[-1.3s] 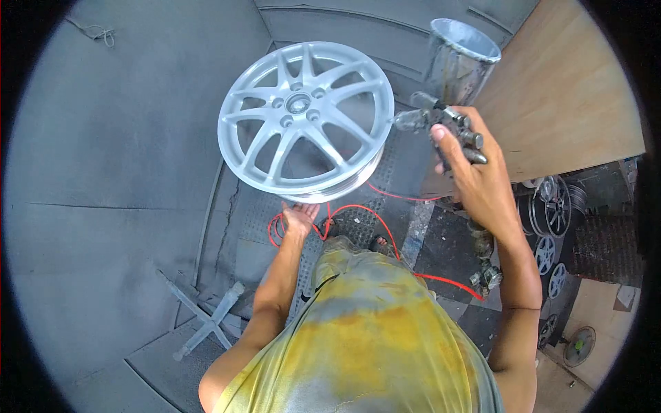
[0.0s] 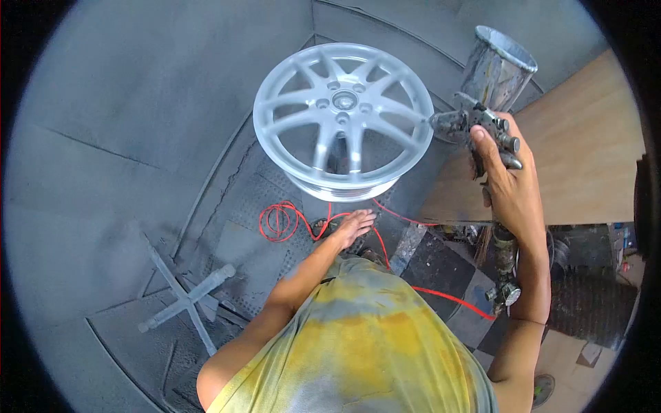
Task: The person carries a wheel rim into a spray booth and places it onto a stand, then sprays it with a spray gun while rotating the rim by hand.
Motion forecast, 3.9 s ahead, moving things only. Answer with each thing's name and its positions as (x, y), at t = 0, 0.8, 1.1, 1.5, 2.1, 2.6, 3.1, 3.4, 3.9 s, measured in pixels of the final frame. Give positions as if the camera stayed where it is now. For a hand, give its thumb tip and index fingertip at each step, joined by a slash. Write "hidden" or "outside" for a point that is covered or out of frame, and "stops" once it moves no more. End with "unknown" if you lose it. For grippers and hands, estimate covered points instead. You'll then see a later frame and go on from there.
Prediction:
metal spray gun with paint cup: (485, 119) (313, 28) (370, 11) (447, 37) (493, 133) (475, 207) (448, 96) (468, 107) (483, 63)
red air hose: (398, 277) (354, 254) (366, 257) (374, 258) (413, 281) (426, 312) (386, 272) (354, 212) (413, 243)
left hand: (357, 209)/(363, 209) (305, 197)/(310, 196) (302, 184)/(306, 185) (282, 175)/(288, 174) (293, 177)/(298, 177) (315, 244)/(318, 246) (306, 243)/(309, 244) (284, 221)/(289, 222) (282, 176)/(297, 175)
right hand: (475, 128)/(473, 129) (297, 36)/(320, 36) (348, 16)/(369, 17) (428, 37)/(444, 49) (485, 139)/(491, 145) (469, 225)/(472, 213) (438, 118)/(445, 111) (463, 116)/(465, 115) (471, 71)/(471, 81)

